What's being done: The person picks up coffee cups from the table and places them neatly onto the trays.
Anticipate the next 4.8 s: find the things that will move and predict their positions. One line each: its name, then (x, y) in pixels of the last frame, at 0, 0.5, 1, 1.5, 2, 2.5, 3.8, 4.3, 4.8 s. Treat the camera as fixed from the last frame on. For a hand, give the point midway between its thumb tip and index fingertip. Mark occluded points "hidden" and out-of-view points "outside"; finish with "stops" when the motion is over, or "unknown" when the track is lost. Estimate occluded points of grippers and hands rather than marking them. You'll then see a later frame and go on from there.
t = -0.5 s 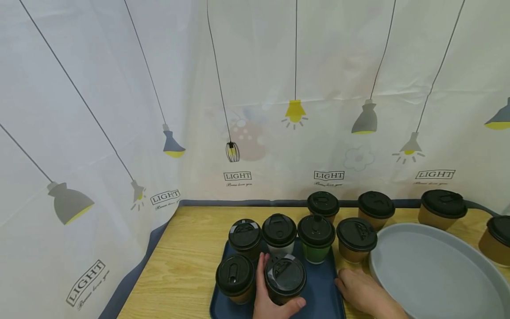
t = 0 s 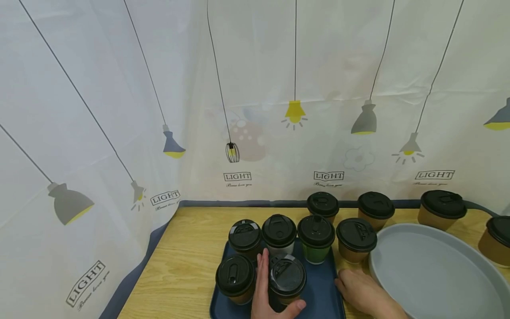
brown paper coffee cup with black lid: (287, 280) (287, 280) (287, 280) (287, 280) (282, 278) (258, 267) (255, 261) stops
blue rectangular tray: (279, 285) (279, 285) (279, 285) (279, 285) (274, 283) (254, 274) (251, 268) stops
left hand: (281, 261) (269, 246) (222, 212) (225, 242) (223, 247) (207, 242) stops
right hand: (335, 281) (335, 281) (335, 281) (334, 281) (330, 278) (309, 265) (325, 210) (320, 206) (315, 211)

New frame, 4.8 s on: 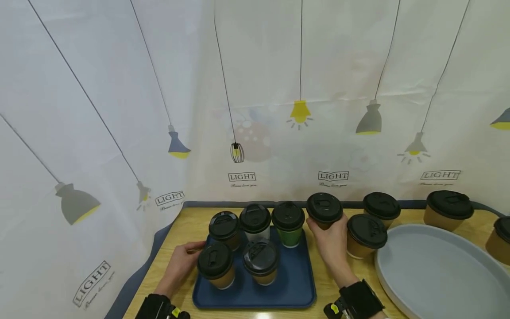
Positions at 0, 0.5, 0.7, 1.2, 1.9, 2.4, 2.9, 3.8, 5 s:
brown paper coffee cup with black lid: (262, 262) (262, 262) (262, 262) (262, 262) (262, 262) (262, 262) (254, 259) (235, 244) (231, 239)
blue rectangular tray: (256, 269) (256, 269) (256, 269) (256, 269) (256, 269) (256, 269) (253, 266) (233, 251) (229, 246)
brown paper coffee cup with black lid: (324, 212) (323, 220) (316, 233) (298, 257) (298, 257) (296, 261) (293, 259) (268, 244) (263, 240)
left hand: (208, 242) (208, 242) (209, 242) (208, 242) (208, 242) (205, 247) (203, 254) (187, 243) (185, 236)
right hand: (320, 211) (317, 218) (313, 229) (298, 250) (296, 251) (305, 262) (308, 280) (285, 266) (280, 258)

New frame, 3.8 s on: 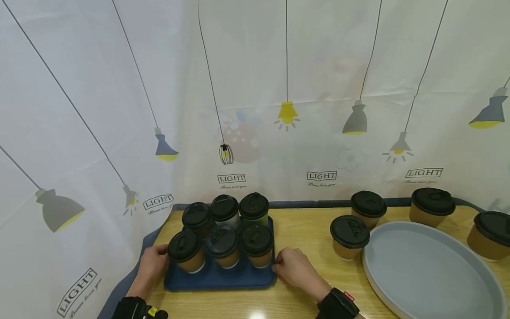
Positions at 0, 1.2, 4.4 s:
round gray tray: (431, 273) (431, 273) (393, 279)
left hand: (177, 246) (174, 239) (338, 290)

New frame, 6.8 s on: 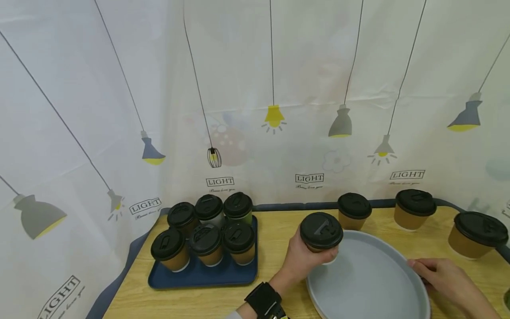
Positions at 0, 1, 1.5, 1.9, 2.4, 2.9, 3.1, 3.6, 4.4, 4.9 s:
brown paper coffee cup with black lid: (321, 237) (329, 248) (324, 259) stops
brown paper coffee cup with black lid: (354, 211) (354, 211) (354, 211) (354, 211) (354, 211) (354, 211) (354, 211) (354, 211) (349, 209) (350, 200)
left hand: (325, 229) (330, 242) (306, 247) (306, 250) (307, 256) stops

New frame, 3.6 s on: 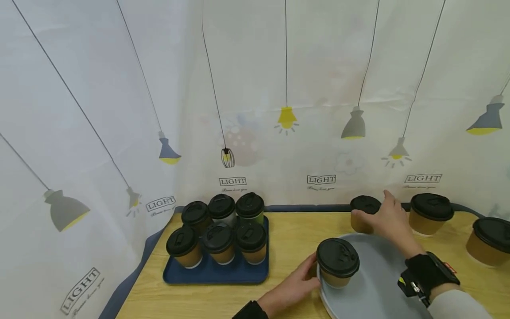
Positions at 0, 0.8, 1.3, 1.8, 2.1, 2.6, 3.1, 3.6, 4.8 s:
brown paper coffee cup with black lid: (365, 214) (362, 212) (363, 203) (380, 214) (379, 223) (370, 236) (362, 240) stops
right hand: (366, 199) (359, 203) (360, 194) (374, 204) (371, 214) (361, 226) (353, 230) (352, 230) (380, 232)

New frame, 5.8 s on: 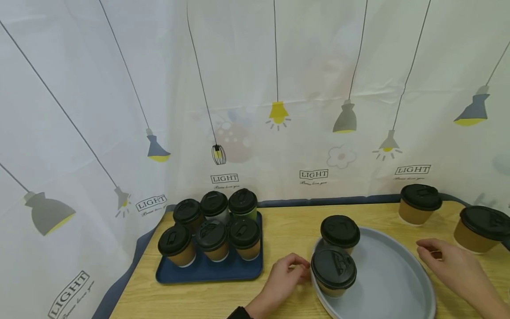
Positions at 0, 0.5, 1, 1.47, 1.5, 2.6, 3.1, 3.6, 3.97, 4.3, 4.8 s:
brown paper coffee cup with black lid: (333, 270) (337, 278) (348, 290) stops
brown paper coffee cup with black lid: (339, 235) (336, 238) (331, 247) stops
wide brown paper coffee cup with black lid: (418, 205) (418, 205) (418, 205) (418, 205) (418, 205) (417, 203) (415, 202) (417, 210) (415, 223) (409, 232) (403, 251)
left hand: (306, 258) (312, 241) (312, 253) stops
right hand: (410, 241) (408, 233) (409, 228) (420, 204) (421, 204) (417, 197) (415, 197) (415, 204) (416, 215) (410, 222) (401, 240)

